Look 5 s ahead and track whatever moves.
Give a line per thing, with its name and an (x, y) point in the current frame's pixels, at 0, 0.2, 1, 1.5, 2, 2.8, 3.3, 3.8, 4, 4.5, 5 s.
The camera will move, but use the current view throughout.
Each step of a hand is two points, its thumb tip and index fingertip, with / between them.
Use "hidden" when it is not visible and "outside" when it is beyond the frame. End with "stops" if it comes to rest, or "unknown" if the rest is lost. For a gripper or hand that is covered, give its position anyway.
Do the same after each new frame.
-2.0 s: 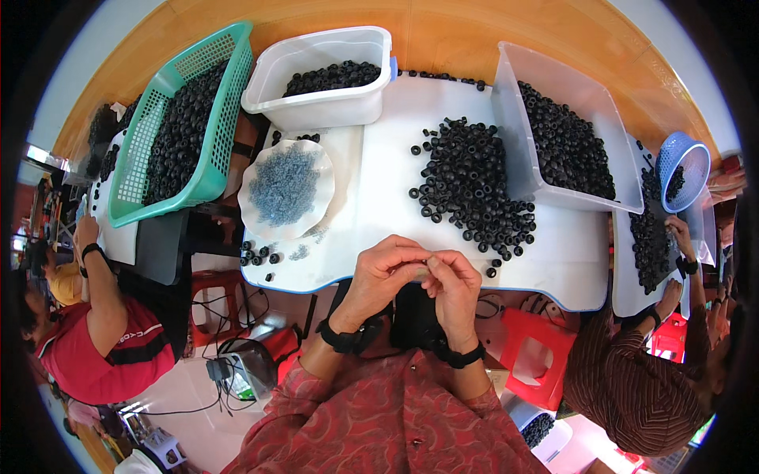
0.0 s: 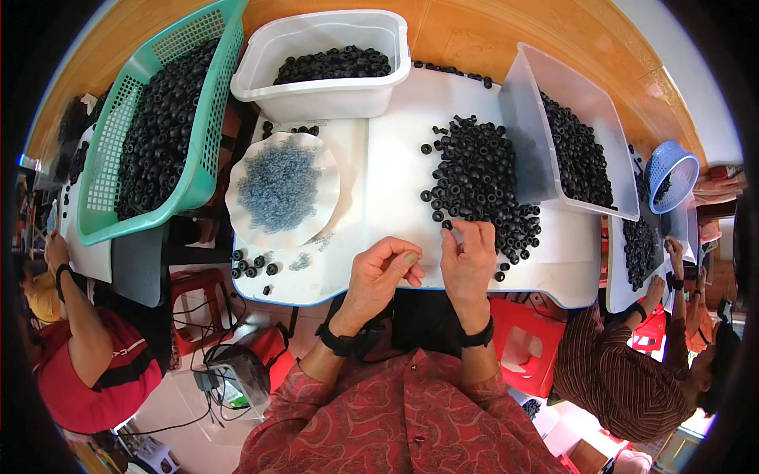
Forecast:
black plastic wheel: (447, 224) (447, 224) (429, 256) (418, 264) (412, 272) (406, 274) (393, 267) (408, 278) (412, 273) stops
right hand: (449, 232)/(456, 224) (448, 238)/(455, 228) (430, 265)/(431, 248) (421, 271)/(423, 255) (415, 280)/(416, 265) (412, 283)/(416, 271) (435, 270)/(429, 272) (416, 280)/(414, 269) (422, 278)/(419, 268) (424, 275)/(419, 273) (428, 273)/(421, 278)

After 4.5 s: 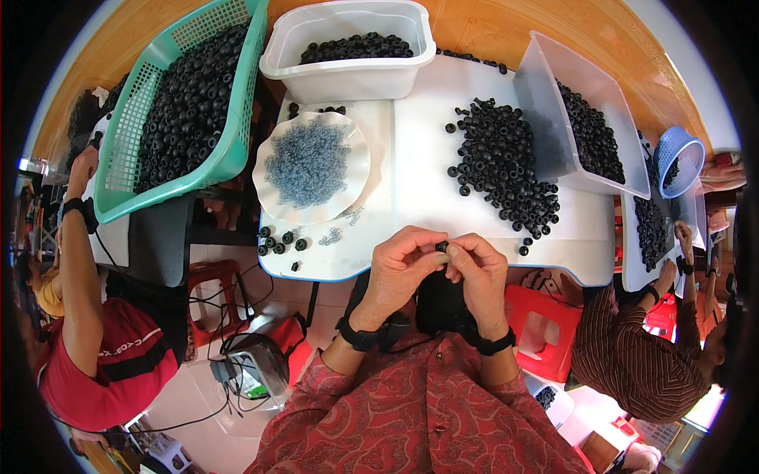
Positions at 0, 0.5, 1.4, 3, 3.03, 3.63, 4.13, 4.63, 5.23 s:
black plastic wheel: (441, 246) (445, 249) (444, 250) (446, 247) (446, 247) (447, 246) hidden hidden (416, 265)
left hand: (442, 256)/(445, 237) (446, 259)/(448, 239) (442, 262)/(446, 242) outside/(476, 473) outside/(474, 472) outside/(489, 470) outside outside (409, 280)/(410, 265)
right hand: (453, 248)/(448, 246) (456, 246)/(449, 251) (453, 246)/(449, 255) (450, 245)/(448, 240) (450, 245)/(448, 240) (452, 244)/(449, 239) (450, 246)/(449, 240) (449, 246)/(448, 239) (433, 260)/(429, 254)

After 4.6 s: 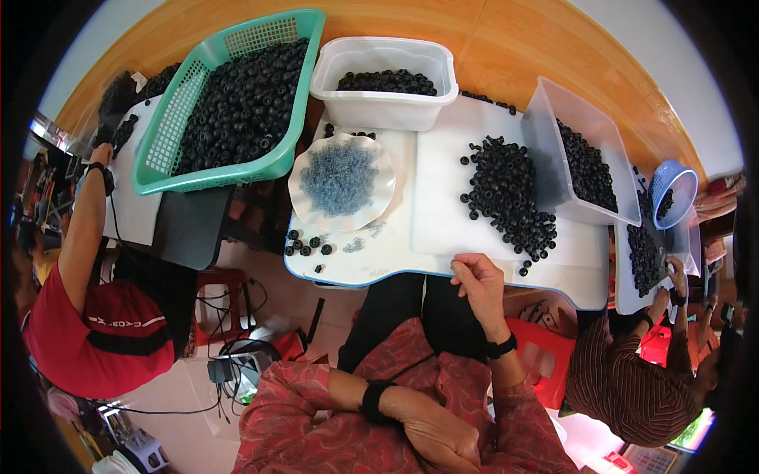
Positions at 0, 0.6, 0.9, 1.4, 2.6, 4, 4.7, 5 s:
black plastic wheel: hidden (429, 276) (426, 278) (423, 270) (390, 273) (401, 257) (438, 242) (438, 243)
left hand: outside (423, 287)/(424, 274) (427, 288)/(429, 269) (422, 275)/(424, 262) (382, 274)/(394, 264) (389, 253)/(403, 245) (428, 237)/(442, 232) (427, 238)/(441, 233)
right hand: (457, 265)/(456, 259) (443, 274)/(439, 269) (438, 275)/(435, 271) (436, 269)/(433, 268) (392, 232)/(389, 222) (414, 240)/(413, 232) (486, 225)/(485, 216) (485, 224)/(482, 212)

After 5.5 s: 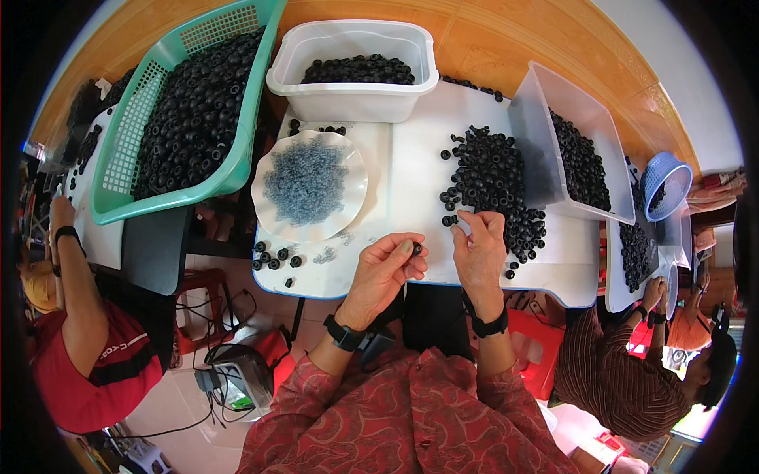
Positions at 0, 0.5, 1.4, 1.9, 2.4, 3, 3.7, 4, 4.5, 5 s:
left hand: (406, 243)/(421, 236) (405, 242)/(421, 235) (407, 242)/(422, 235) (408, 241)/(424, 234) (408, 241)/(424, 235) (414, 245)/(425, 236) (416, 255)/(426, 242) (420, 256)/(428, 245) (413, 242)/(417, 234) (415, 239)/(417, 233)
right hand: (461, 230)/(462, 216) (460, 233)/(462, 227) (446, 252)/(445, 242) (434, 251)/(435, 242) (434, 251)/(433, 241) (435, 253)/(435, 242) (437, 256)/(439, 248) (438, 258)/(437, 250) (424, 244)/(422, 237) (420, 244)/(425, 239)

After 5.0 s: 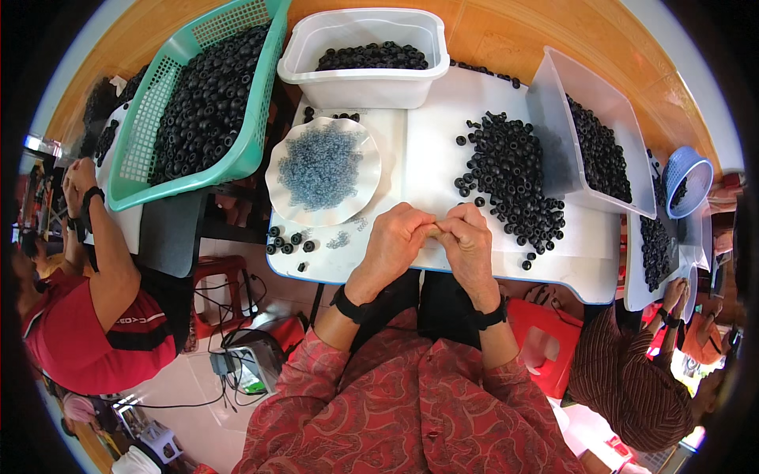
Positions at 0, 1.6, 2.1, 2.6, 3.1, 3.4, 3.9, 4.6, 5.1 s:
black plastic wheel: hidden hidden (428, 228) (432, 235) (436, 243) (435, 254) hidden hidden hidden
left hand: (429, 226)/(432, 220) (439, 244)/(437, 228) (429, 235)/(430, 223) (425, 239)/(431, 226) (433, 251)/(439, 232) (429, 256)/(439, 243) (424, 117)/(424, 115) (346, 212)/(345, 205) (383, 230)/(383, 222)
right hand: (435, 231)/(439, 227) (410, 244)/(417, 201) (470, 235)/(467, 219) (442, 244)/(443, 232) (445, 247)/(445, 241) (447, 257)/(448, 254) (457, 237)/(460, 236) stops

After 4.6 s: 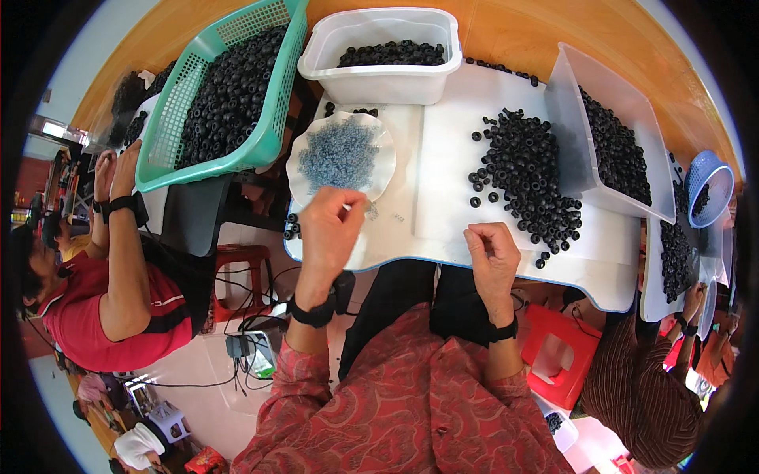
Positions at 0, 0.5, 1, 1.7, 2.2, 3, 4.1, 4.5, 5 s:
black plastic wheel: (474, 201) (474, 201) (474, 201) (469, 211) (452, 226) (447, 236) hidden hidden hidden
left hand: (361, 202)/(360, 195) (398, 222)/(398, 214) (405, 222)/(404, 216) (436, 225)/(441, 221) (439, 225)/(444, 221) (439, 237)/(440, 231) (443, 235)/(453, 226) (444, 237)/(455, 227) (440, 235)/(449, 228)
right hand: (469, 232)/(474, 231) (469, 233)/(474, 231) (480, 227)/(482, 219) (472, 219)/(478, 210) (454, 236)/(461, 223) (451, 243)/(456, 232) (516, 218)/(519, 214) (505, 225)/(511, 218) (496, 228)/(493, 214)

